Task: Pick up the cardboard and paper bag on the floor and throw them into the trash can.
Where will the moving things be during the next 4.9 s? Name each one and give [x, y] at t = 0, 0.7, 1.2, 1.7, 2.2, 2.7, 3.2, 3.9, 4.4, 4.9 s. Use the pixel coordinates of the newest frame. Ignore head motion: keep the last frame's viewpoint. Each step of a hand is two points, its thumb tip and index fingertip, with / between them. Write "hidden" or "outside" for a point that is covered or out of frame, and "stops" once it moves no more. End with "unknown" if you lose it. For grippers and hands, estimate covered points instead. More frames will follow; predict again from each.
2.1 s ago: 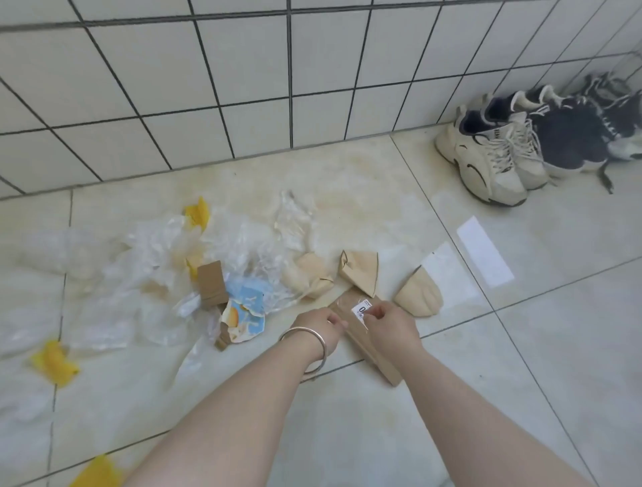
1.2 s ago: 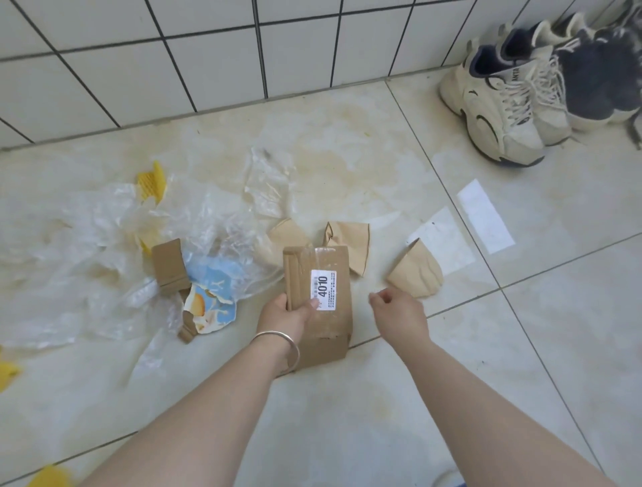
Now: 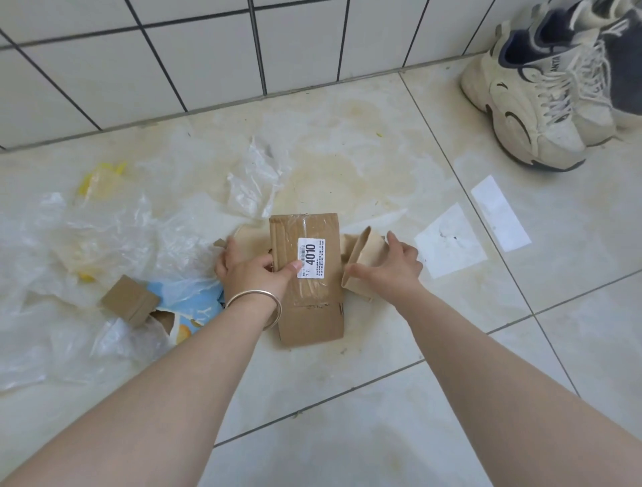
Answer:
flattened cardboard with white label: [308, 279] [286, 277] [235, 289] [209, 338] [195, 360] hidden hidden hidden hidden hidden
folded tan paper bag: [365, 259] [358, 281] [322, 276] [254, 306] [243, 308] hidden hidden hidden hidden outside
creased tan paper bag: [349, 248] [342, 251] [283, 245] [215, 272] [195, 272] hidden hidden hidden hidden hidden
left hand: [297, 259]/[282, 282] [285, 260]/[270, 262] [255, 272]/[247, 282] [213, 289]/[225, 296] [195, 289]/[205, 288] outside unknown
right hand: [346, 261]/[388, 229] [353, 265]/[358, 265] [323, 254]/[309, 257] [250, 283]/[243, 282] [249, 280]/[236, 277] unknown

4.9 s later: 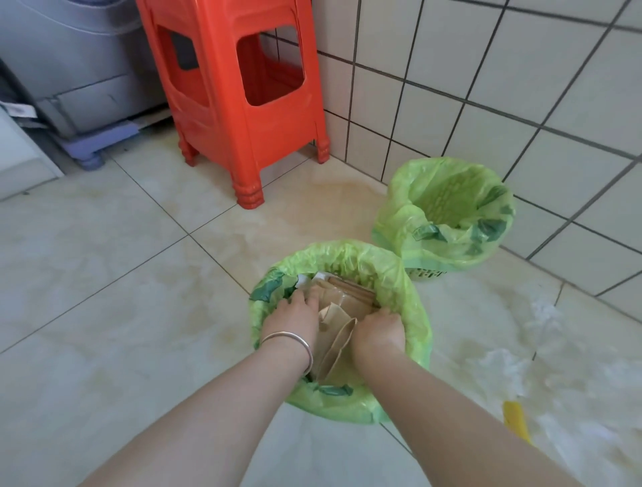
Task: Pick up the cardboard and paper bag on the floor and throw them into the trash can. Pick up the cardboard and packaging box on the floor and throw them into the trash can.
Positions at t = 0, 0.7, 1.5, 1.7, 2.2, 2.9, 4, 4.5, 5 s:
flattened cardboard with white label: [341, 296] [326, 298] stops
folded tan paper bag: [339, 346] [355, 358] stops
creased tan paper bag: [329, 323] [325, 342] stops
large translucent plastic foam sheet: [551, 366] [551, 366] [551, 366] [551, 366] [551, 366] [551, 366] [551, 366] [551, 366] [569, 346]
left hand: [299, 316]/[313, 279] outside outside outside outside outside outside outside [623, 423]/[589, 373]
right hand: [366, 333]/[365, 321] outside outside outside outside outside outside outside outside

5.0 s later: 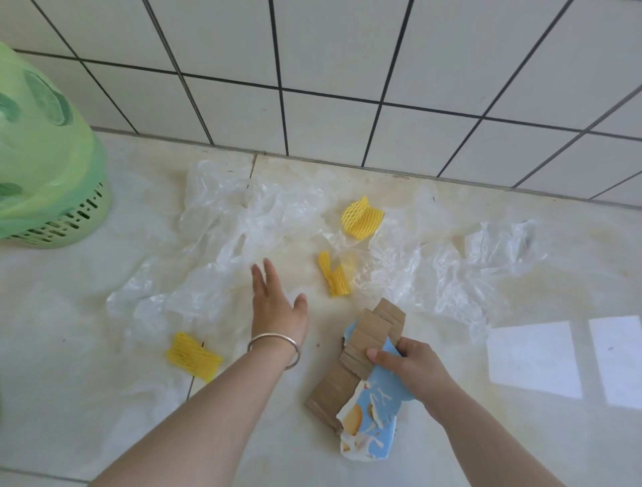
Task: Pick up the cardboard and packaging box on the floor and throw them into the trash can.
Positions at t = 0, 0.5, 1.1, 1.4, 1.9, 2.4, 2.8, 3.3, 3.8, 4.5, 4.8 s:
torn blue packaging box: [375, 402] [426, 429] [408, 420] [366, 407] [329, 397] [297, 394] [155, 460] hidden hidden outside outside
small brown cardboard piece: [366, 342] [419, 369] [403, 361] [369, 350] [322, 335] [282, 324] [166, 316] hidden hidden outside outside
long brown cardboard strip: [346, 377] [394, 408] [377, 399] [337, 386] [297, 390] [262, 385] [75, 435] outside hidden outside outside
square brown cardboard scrap: hidden [365, 366] [360, 366] [323, 350] [291, 359] [246, 357] [71, 393] hidden hidden hidden hidden
left hand: [299, 291]/[263, 255] [361, 369]/[335, 332] [354, 370]/[351, 349] [332, 352]/[338, 345] [315, 350]/[317, 345] [278, 352]/[278, 340] [132, 384]/[135, 364] unknown
right hand: [366, 349]/[371, 352] [420, 383]/[414, 385] [401, 375]/[399, 371] [365, 364]/[361, 362] [321, 349]/[324, 337] [278, 339]/[299, 334] [134, 365]/[163, 372] unknown

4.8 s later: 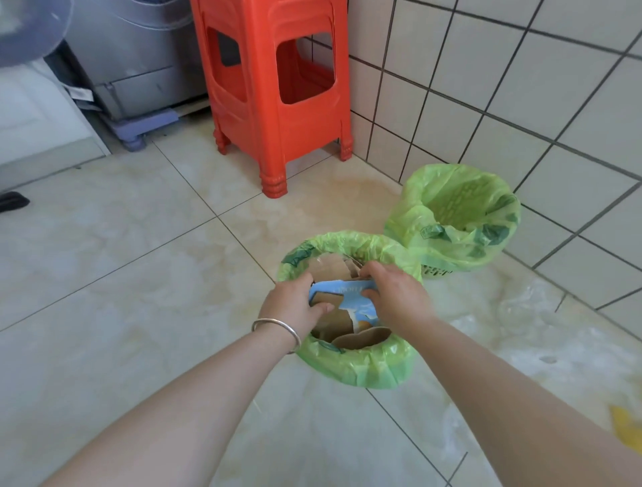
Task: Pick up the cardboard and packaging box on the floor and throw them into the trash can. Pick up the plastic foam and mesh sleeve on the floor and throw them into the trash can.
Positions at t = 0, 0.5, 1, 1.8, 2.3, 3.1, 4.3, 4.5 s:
torn blue packaging box: [347, 297] [354, 312] [369, 325] stops
small brown cardboard piece: [329, 309] [344, 332] hidden hidden hidden hidden hidden hidden
long brown cardboard strip: [329, 269] [343, 278] [365, 291] stops
yellow mesh sleeve: outside outside outside outside outside [518, 447] [534, 413] [581, 400]
small translucent plastic foam wrap: [527, 434] [527, 434] [527, 434] [527, 434] [527, 434] [521, 436] [546, 398] [606, 410]
left hand: [332, 303]/[309, 295] [336, 319]/[318, 285] [359, 327]/[329, 262] [467, 476]/[480, 435] outside/[471, 457] [477, 435]/[475, 405] [518, 399]/[528, 408] [577, 399]/[576, 398]
right hand: [367, 284]/[363, 271] [369, 304]/[366, 280] [378, 319]/[387, 286] outside outside [531, 445]/[532, 444] [518, 413]/[512, 402] [565, 404]/[550, 389]

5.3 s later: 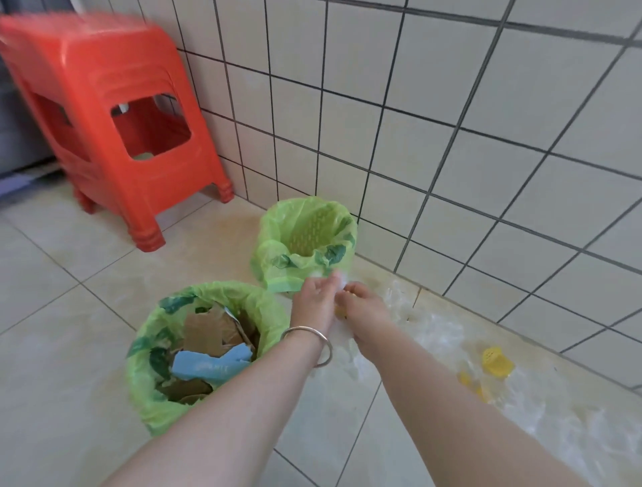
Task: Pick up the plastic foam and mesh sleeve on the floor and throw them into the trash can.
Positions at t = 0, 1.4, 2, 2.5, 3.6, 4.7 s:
yellow mesh sleeve: [341, 309] [323, 243] hidden hidden hidden hidden
yellow mesh sleeve: [473, 386] [473, 386] [473, 386] [473, 386] [473, 386] [508, 414]
crumpled clear plastic wrap: [562, 427] [562, 427] [562, 427] [562, 427] [562, 427] [540, 373]
left hand: [340, 269]/[339, 287] [323, 220]/[326, 214] outside outside [523, 434]/[528, 383] [523, 379]/[514, 373]
right hand: [335, 299]/[331, 294] [329, 222]/[319, 215] outside outside [571, 445]/[612, 419] [531, 361]/[516, 360]

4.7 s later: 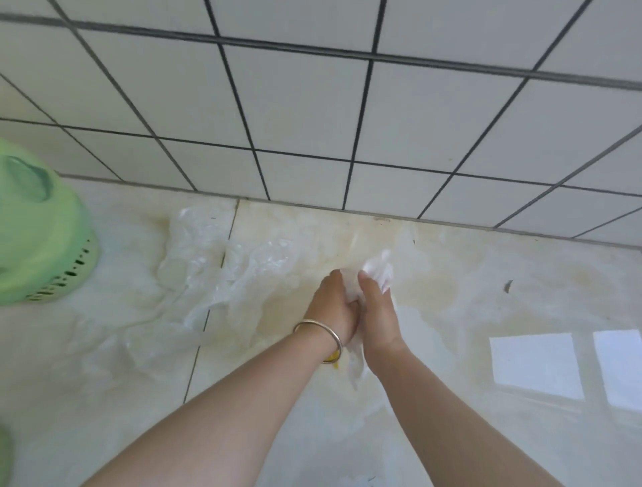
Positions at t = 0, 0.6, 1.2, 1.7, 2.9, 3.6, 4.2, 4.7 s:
yellow mesh sleeve: [333, 356] outside outside hidden hidden hidden hidden hidden
crumpled clear plastic wrap: [363, 286] outside outside outside outside stops
large translucent plastic foam sheet: [206, 281] [206, 281] [206, 281] [206, 281] [206, 281] [172, 280] [161, 288] [151, 309]
left hand: [355, 292]/[350, 283] outside outside outside [144, 339]/[80, 333] [174, 327]/[123, 286] [158, 313]/[161, 304] [143, 310]/[153, 299]
right hand: [350, 274]/[343, 271] outside outside outside [192, 282]/[241, 238] [172, 294]/[194, 238] [168, 305]/[163, 293] [138, 315]/[139, 308]

